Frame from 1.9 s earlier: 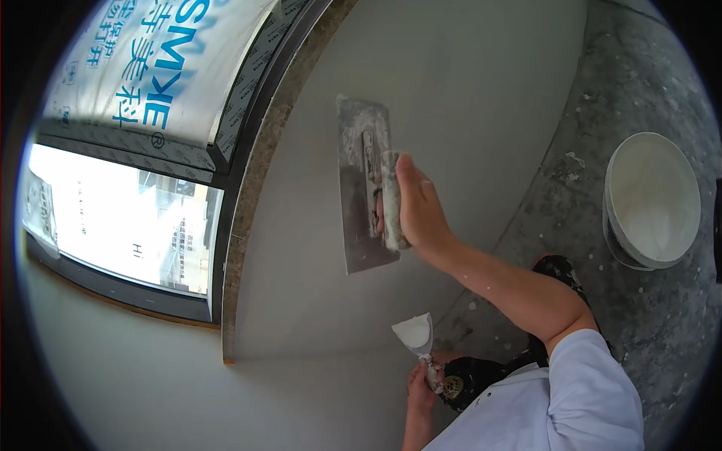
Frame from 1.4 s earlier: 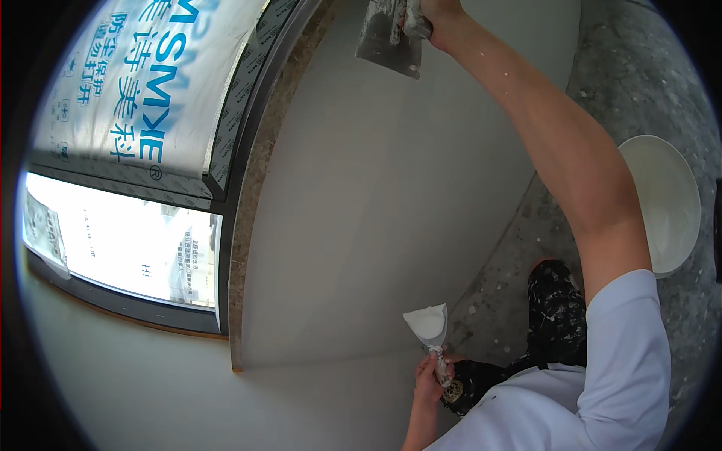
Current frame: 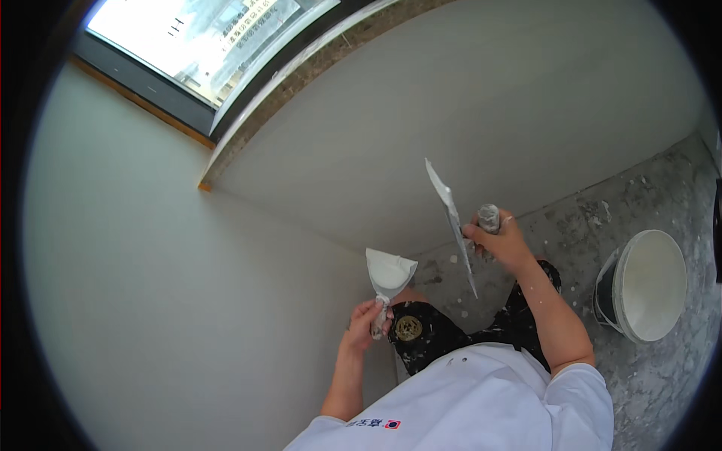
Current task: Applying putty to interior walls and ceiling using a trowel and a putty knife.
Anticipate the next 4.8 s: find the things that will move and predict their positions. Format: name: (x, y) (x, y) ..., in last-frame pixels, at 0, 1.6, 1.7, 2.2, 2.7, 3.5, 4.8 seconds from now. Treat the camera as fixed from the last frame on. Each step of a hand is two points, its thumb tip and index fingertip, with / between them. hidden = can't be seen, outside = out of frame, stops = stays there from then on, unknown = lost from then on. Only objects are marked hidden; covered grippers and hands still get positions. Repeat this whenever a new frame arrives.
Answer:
rectangular steel plastering trowel: (455, 223) (458, 239) (444, 244) (478, 245) (479, 228) (436, 255) (295, 186)
wide-blade putty knife: (388, 281) (394, 227) (402, 239) (407, 263) (409, 307) (429, 323) (404, 293)
left hand: (379, 304)/(391, 304) (395, 260)/(394, 256) (393, 263)/(388, 250) (382, 271)/(379, 257) (410, 325)/(411, 325) (427, 336)/(426, 333) (409, 311)/(415, 308)
right hand: (465, 230)/(473, 229) (459, 273)/(454, 249) (455, 271)/(443, 248) (480, 261)/(473, 244) (481, 246)/(476, 238) (435, 267)/(435, 257) (320, 210)/(323, 193)

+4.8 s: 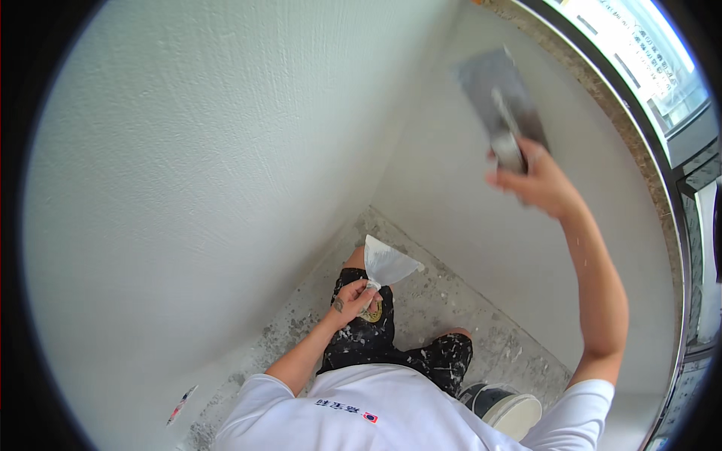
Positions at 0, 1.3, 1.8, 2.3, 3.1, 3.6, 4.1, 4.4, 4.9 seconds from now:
rectangular steel plastering trowel: (505, 113) (478, 331) (467, 332) (471, 288) (474, 260) (498, 116) (475, 48) (474, 51) (439, 109)
wide-blade putty knife: (385, 267) (457, 276) (463, 264) (393, 238) (438, 190) (369, 289) stops
left hand: (374, 288)/(379, 290) (425, 268)/(443, 256) (431, 257)/(449, 244) (384, 261)/(383, 259) (407, 223)/(428, 235) (345, 309)/(364, 317) (344, 311)/(360, 318) (351, 314)/(367, 321) (350, 313)/(366, 320)
right hand: (498, 167)/(506, 153) (480, 322)/(468, 315) (473, 333)/(461, 322) (487, 292)/(479, 290) (484, 271)/(481, 269) (494, 139)/(466, 138) (469, 49)/(447, 64) (471, 47)/(450, 62) (420, 123)/(415, 125)

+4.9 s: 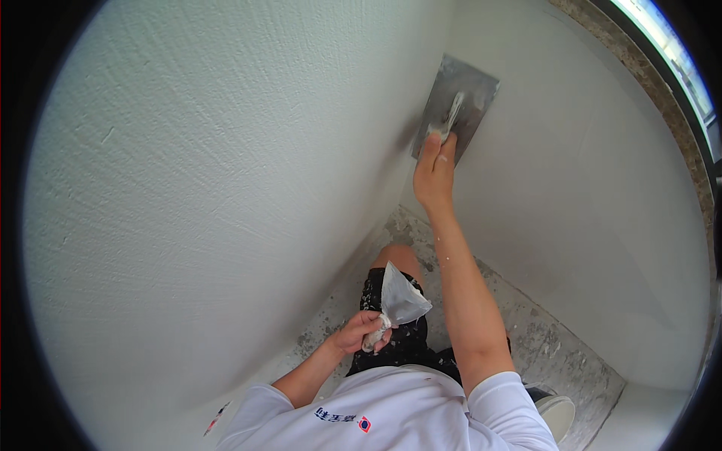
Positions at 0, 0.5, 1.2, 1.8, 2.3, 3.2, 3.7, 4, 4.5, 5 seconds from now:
rectangular steel plastering trowel: (455, 115) (467, 109) (467, 90) (440, 196) (461, 318) (486, 278) (430, 236) (422, 231) (444, 205) (468, 149)
wide-blade putty knife: (398, 302) (403, 305) (406, 306) (393, 302) (422, 295) (395, 284) (406, 314) (406, 330) (410, 312) (416, 298)
left hand: (378, 321)/(395, 326) (382, 323)/(396, 330) (385, 323)/(399, 330) (374, 321)/(385, 328) (397, 306)/(402, 316) (376, 299)/(374, 288) (394, 330)/(390, 328) (393, 342)/(386, 342) (397, 330)/(393, 325) (401, 320)/(399, 312)
right hand: (435, 134)/(433, 133) (445, 132)/(442, 135) (450, 107)/(450, 107) (425, 212)/(432, 206) (468, 311)/(469, 305) (480, 292)/(477, 279) (419, 247)/(424, 236) (411, 242)/(416, 231) (429, 219)/(437, 204) (461, 175)/(468, 158)

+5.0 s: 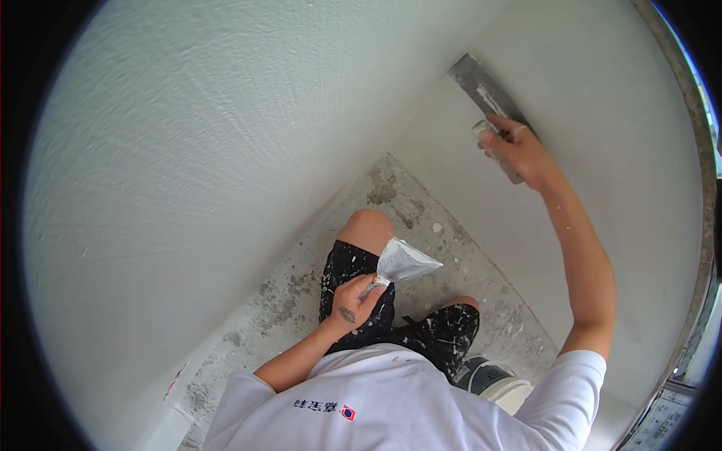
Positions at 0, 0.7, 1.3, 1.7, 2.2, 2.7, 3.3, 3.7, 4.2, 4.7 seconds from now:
rectangular steel plastering trowel: (493, 109) (541, 175) (495, 271) (479, 290) (486, 219) (516, 1) (472, 37) (425, 76) (467, 233) (486, 241)
wide-blade putty knife: (400, 265) (406, 252) (408, 203) (416, 209) (415, 256) (398, 277) (386, 268) (373, 263) (415, 252) (430, 223)
left hand: (382, 289)/(380, 278) (381, 271)/(387, 280) (383, 237)/(387, 239) (392, 240)/(390, 238) (393, 278)/(389, 264) (380, 298)/(375, 289) (371, 292)/(370, 283) (367, 292)/(368, 292) (394, 271)/(397, 281) (416, 252)/(410, 258)
right hand: (482, 135)/(488, 120) (564, 209)/(575, 189) (503, 271)/(492, 261) (500, 290)/(484, 279) (503, 220)/(491, 202) (536, 30)/(546, 41) (486, 66)/(499, 74) (436, 97)/(449, 96) (468, 229)/(468, 226) (483, 274)/(497, 259)

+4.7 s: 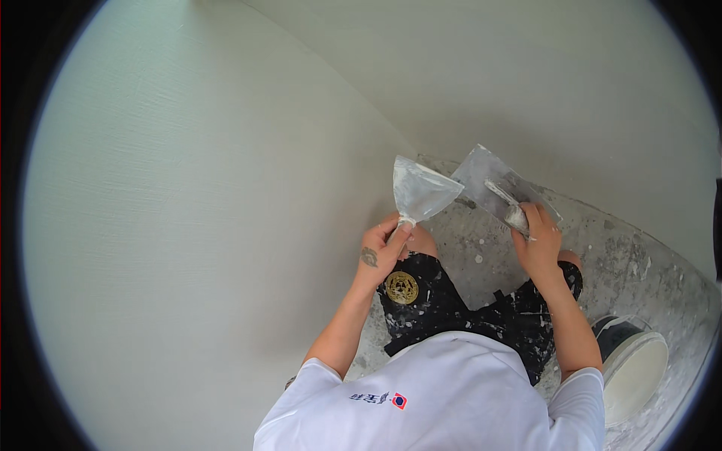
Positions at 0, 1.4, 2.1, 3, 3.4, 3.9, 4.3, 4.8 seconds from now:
rectangular steel plastering trowel: (503, 192) (503, 250) (542, 260) (492, 220) (358, 102) (335, 90) (308, 80) (356, 96)
wide-blade putty knife: (419, 194) (492, 253) (473, 222) (430, 223) (406, 251) (408, 254) (406, 254) (403, 260)
left hand: (408, 224)/(414, 232) (452, 252)/(460, 261) (447, 243)/(448, 252) (408, 252)/(409, 253) (394, 274)/(408, 280) (396, 276)/(408, 282) (394, 276)/(408, 281) (391, 280)/(405, 285)
right hand: (516, 231)/(523, 208) (505, 249)/(495, 250) (543, 254)/(540, 254) (496, 217)/(490, 213) (390, 118)/(400, 102) (355, 92)/(371, 87) (336, 85)/(354, 74) (370, 102)/(388, 100)

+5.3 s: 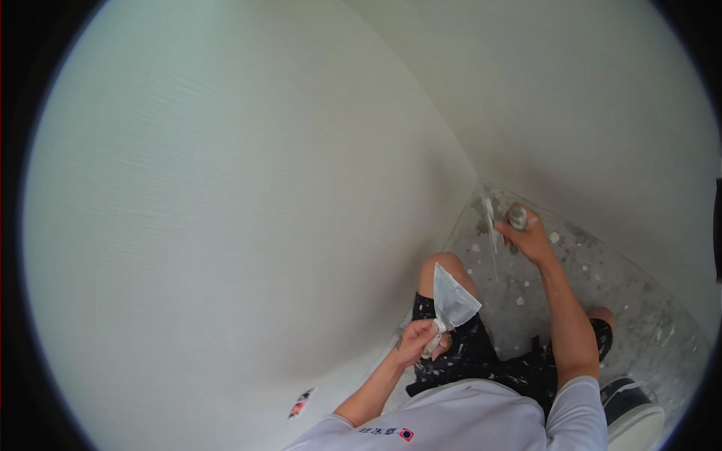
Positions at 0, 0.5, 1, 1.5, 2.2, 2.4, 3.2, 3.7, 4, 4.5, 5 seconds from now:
rectangular steel plastering trowel: (493, 231) (518, 252) (512, 197) (505, 167) (548, 292) (531, 356) (563, 316) (504, 229) (488, 198) (476, 198) (479, 186)
wide-blade putty knife: (450, 303) (469, 307) (477, 317) (492, 297) (485, 302) (495, 319) (480, 287) (453, 289) (444, 293) stops
left hand: (436, 326)/(448, 333) (448, 324)/(458, 337) (454, 334)/(465, 344) (467, 319)/(479, 328) (459, 319)/(472, 328) (466, 328)/(471, 337) (460, 304)/(453, 300) (434, 308)/(443, 316) (426, 311)/(438, 321) stops
right hand: (499, 226)/(507, 223) (518, 249)/(522, 269) (501, 213)/(513, 201) (480, 194)/(502, 170) (563, 306)/(583, 286) (551, 343)/(564, 329) (572, 333)/(571, 325) (516, 225)/(521, 229) (496, 196)/(500, 201) (487, 197)/(490, 201) (489, 187)/(492, 192)

